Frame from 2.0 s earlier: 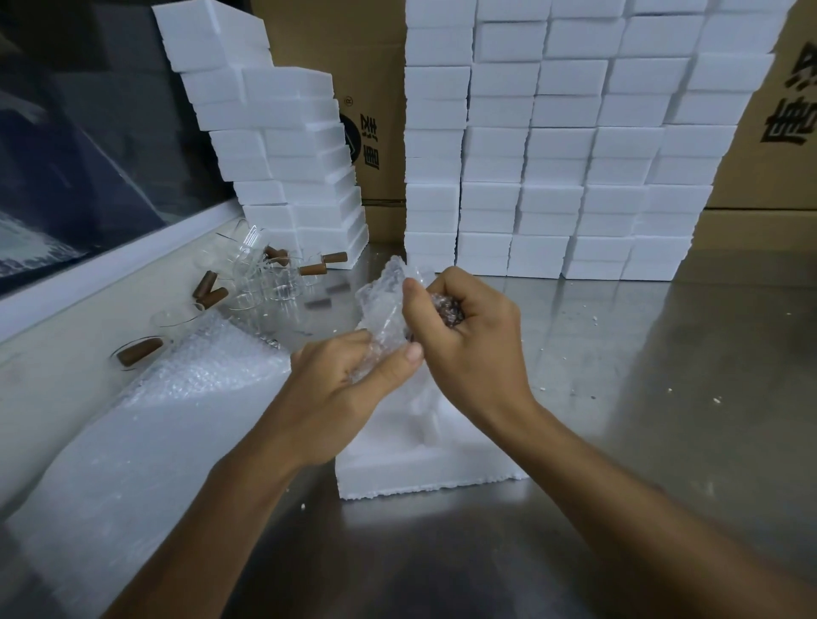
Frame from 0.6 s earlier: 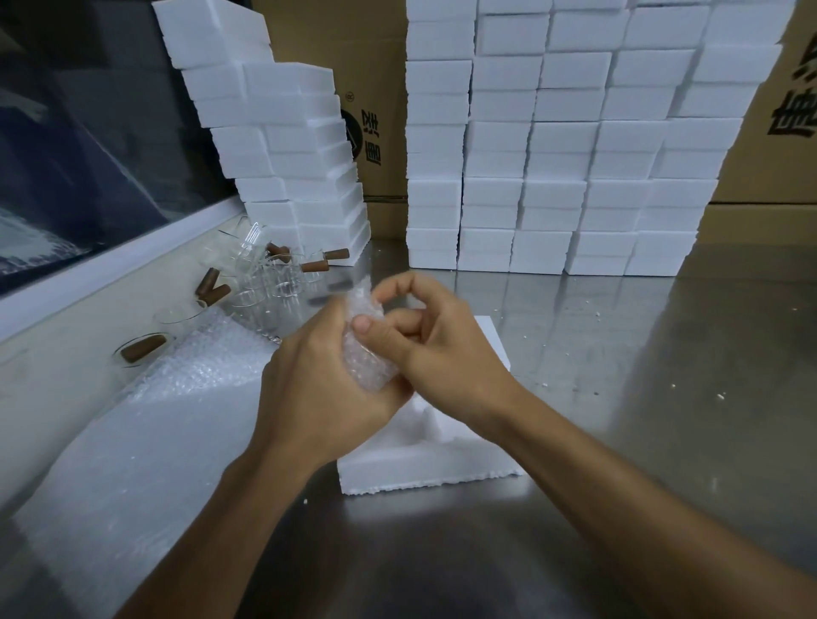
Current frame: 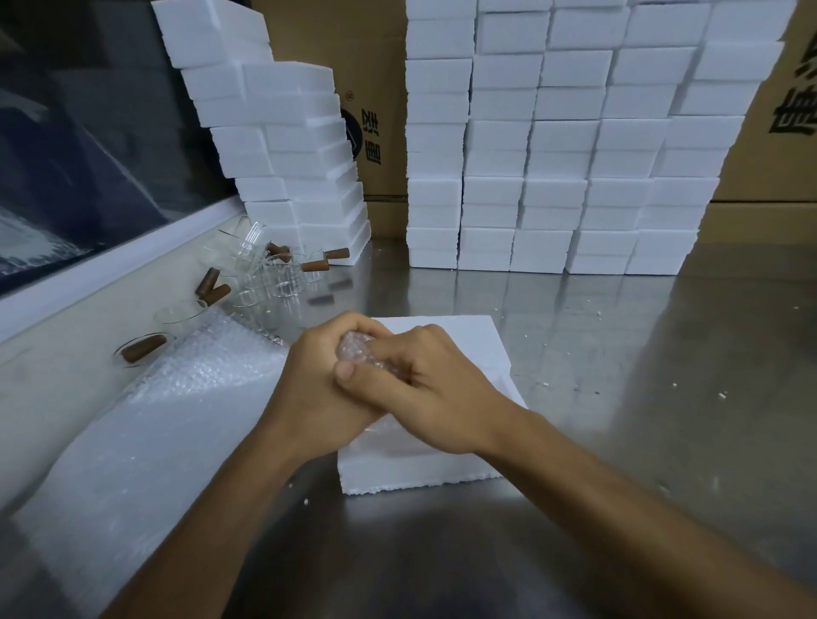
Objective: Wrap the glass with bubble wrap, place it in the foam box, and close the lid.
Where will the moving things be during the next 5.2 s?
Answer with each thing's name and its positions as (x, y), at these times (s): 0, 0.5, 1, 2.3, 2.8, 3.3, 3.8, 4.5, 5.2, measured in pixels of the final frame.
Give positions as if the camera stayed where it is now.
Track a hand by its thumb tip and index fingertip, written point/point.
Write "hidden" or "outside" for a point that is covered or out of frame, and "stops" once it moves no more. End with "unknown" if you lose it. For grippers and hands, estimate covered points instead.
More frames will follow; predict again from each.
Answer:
bubble-wrapped glass with wooden handle: (363, 355) (364, 365) (394, 331) (397, 321) (403, 314) (400, 318) (407, 344) (426, 392) (414, 402)
left hand: (408, 384)/(391, 342) (364, 313)/(384, 319) (362, 330)/(392, 313) (391, 358)/(360, 272) (385, 357)/(351, 259) (391, 362)/(362, 281) (404, 399)/(373, 328) (420, 413)/(401, 361) (401, 430)/(378, 399)
right hand: (336, 357)/(384, 397) (338, 411)/(343, 334) (391, 351)/(384, 336) (401, 355)/(398, 283) (406, 357)/(405, 288) (410, 353)/(404, 268) (451, 328)/(437, 312) (460, 388)/(464, 362) (464, 390)/(465, 383)

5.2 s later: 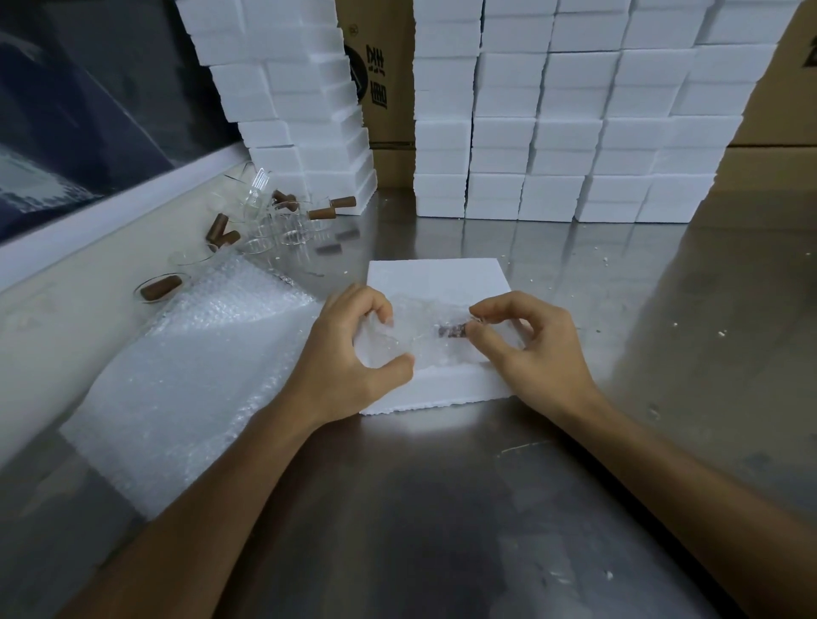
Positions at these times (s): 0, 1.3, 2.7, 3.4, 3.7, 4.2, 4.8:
white foam box lid: (435, 279) (435, 279) (448, 308) (444, 310) (445, 309) (438, 308) (438, 305)
left hand: (409, 356)/(386, 330) (386, 295)/(387, 261) (383, 315)/(398, 287) (379, 314)/(399, 281) (370, 315)/(398, 279) (358, 293)/(367, 273) (347, 287)/(359, 298)
right hand: (469, 323)/(470, 317) (494, 293)/(512, 265) (512, 309)/(503, 294) (513, 312)/(503, 292) (506, 318)/(501, 292) (495, 380)/(494, 290) (488, 382)/(490, 287)

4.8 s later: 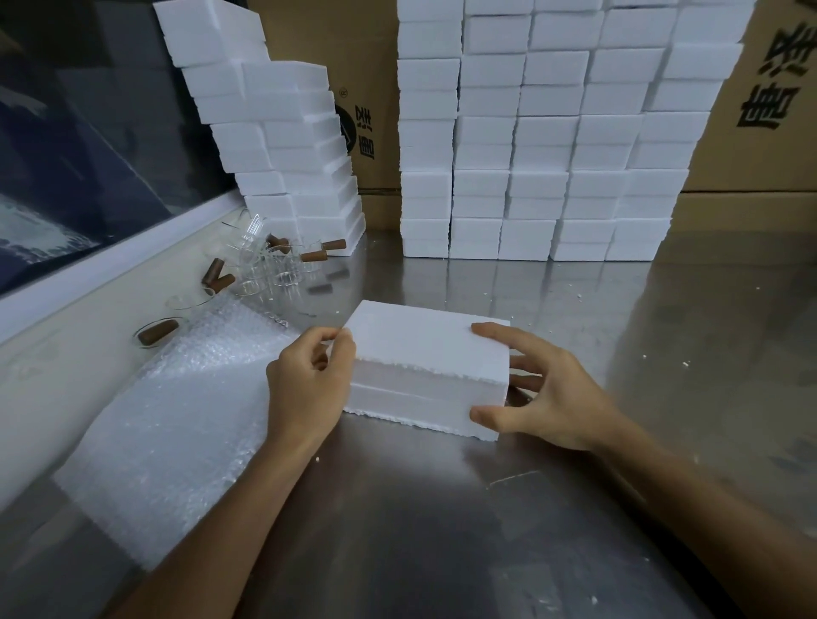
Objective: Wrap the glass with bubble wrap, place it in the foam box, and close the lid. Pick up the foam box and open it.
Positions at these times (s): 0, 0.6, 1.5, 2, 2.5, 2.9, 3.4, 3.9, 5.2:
white foam box base: (421, 408) (427, 374) (377, 275) (374, 267) (375, 255) (376, 247) (377, 237) stops
white foam box lid: (426, 346) (423, 317) (374, 237) (373, 228) (375, 221) (377, 216) stops
white foam box base: (290, 105) (290, 105) (290, 105) (290, 105) (290, 105) (290, 105) hidden hidden (448, 374)
white foam box lid: (285, 75) (285, 75) (285, 75) (285, 75) (285, 75) (285, 75) hidden hidden (454, 331)
left hand: (341, 329)/(353, 340) (440, 400)/(427, 321) (407, 390)/(403, 392) unknown
right hand: (475, 416)/(474, 327) (452, 394)/(458, 318) (393, 279)/(392, 239) (383, 270)/(387, 241) unknown

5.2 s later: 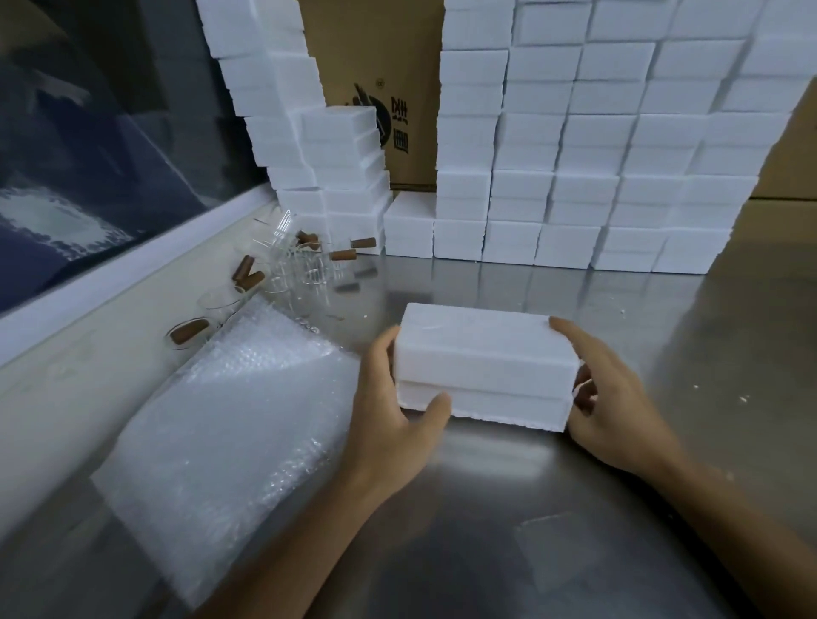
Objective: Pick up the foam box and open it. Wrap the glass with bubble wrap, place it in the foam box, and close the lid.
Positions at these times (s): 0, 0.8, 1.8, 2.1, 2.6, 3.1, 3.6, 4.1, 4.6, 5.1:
white foam box base: (483, 400) (450, 437) stops
white foam box lid: (486, 345) (445, 318) (434, 347) stops
glass cup with wooden handle: (309, 264) (309, 264) (309, 264) (309, 264) (309, 264) (309, 265) (351, 245) (473, 302) (438, 342) (459, 358)
left hand: (444, 399)/(413, 332) (383, 348)/(380, 330) (381, 359)/(384, 340) (399, 359)/(387, 348) (395, 355)/(387, 346) (395, 352)/(389, 344) (385, 346)/(392, 347) (455, 364)/(417, 287) (443, 382)/(407, 285) (444, 393)/(435, 297)
right hand: (560, 397)/(548, 325) (519, 335)/(512, 307) (499, 356)/(507, 355) (486, 350)/(472, 338) (355, 275)/(357, 241) (336, 265)/(340, 254) (387, 245)/(391, 242) (530, 299)/(512, 304) (475, 379)/(453, 288) (466, 407)/(453, 330)

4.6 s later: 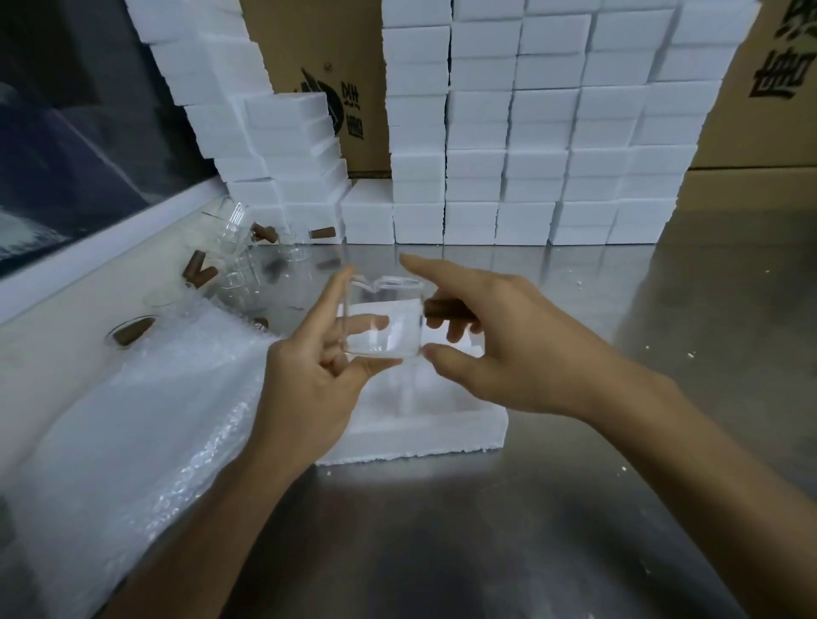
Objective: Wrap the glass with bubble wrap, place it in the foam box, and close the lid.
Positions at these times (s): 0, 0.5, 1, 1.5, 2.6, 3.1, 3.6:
glass cup with wooden handle: (386, 316) (406, 330) (417, 310) (429, 318) (414, 300) (404, 312) (392, 337)
bubble wrap sheet: (140, 440) (140, 440) (153, 427) (162, 424) (300, 316) (318, 306) (327, 299)
left hand: (394, 356)/(347, 259) (398, 369)/(378, 269) (243, 340)/(210, 353) (223, 346)/(211, 360) (342, 321)/(348, 304) (334, 328)/(344, 292) (345, 338)/(357, 281)
right hand: (423, 350)/(394, 259) (415, 377)/(397, 301) (424, 363)/(412, 281) (424, 381)/(411, 257) (400, 346)/(388, 278) (385, 318)/(376, 312) (379, 335)/(370, 320)

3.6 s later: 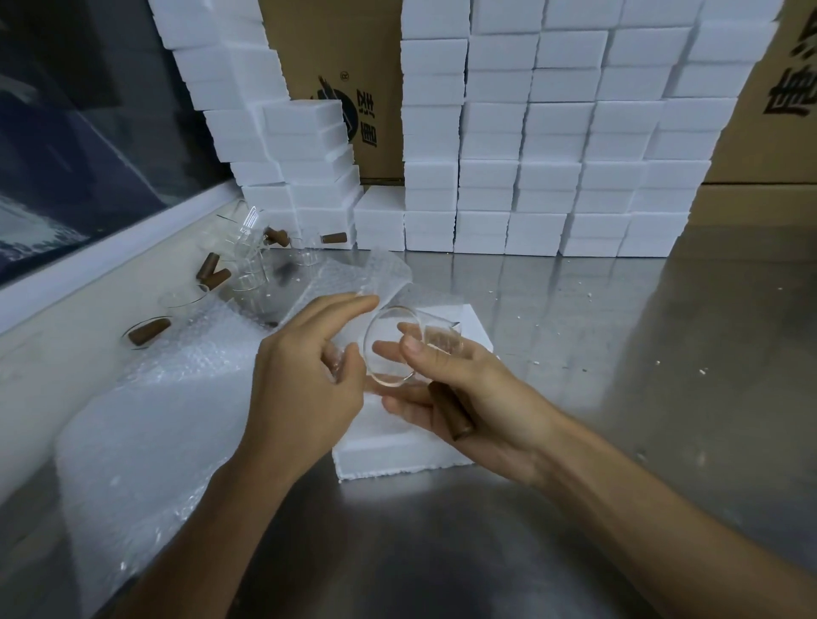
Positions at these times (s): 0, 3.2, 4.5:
glass cup with wooden handle: (408, 347) (330, 350) (369, 326)
bubble wrap sheet: (342, 306) (406, 340) (399, 252)
left hand: (358, 346)/(372, 289) (342, 314)/(348, 303) (364, 308)/(359, 286)
right hand: (395, 344)/(384, 328) (430, 307)/(419, 292) (445, 302)/(438, 307)

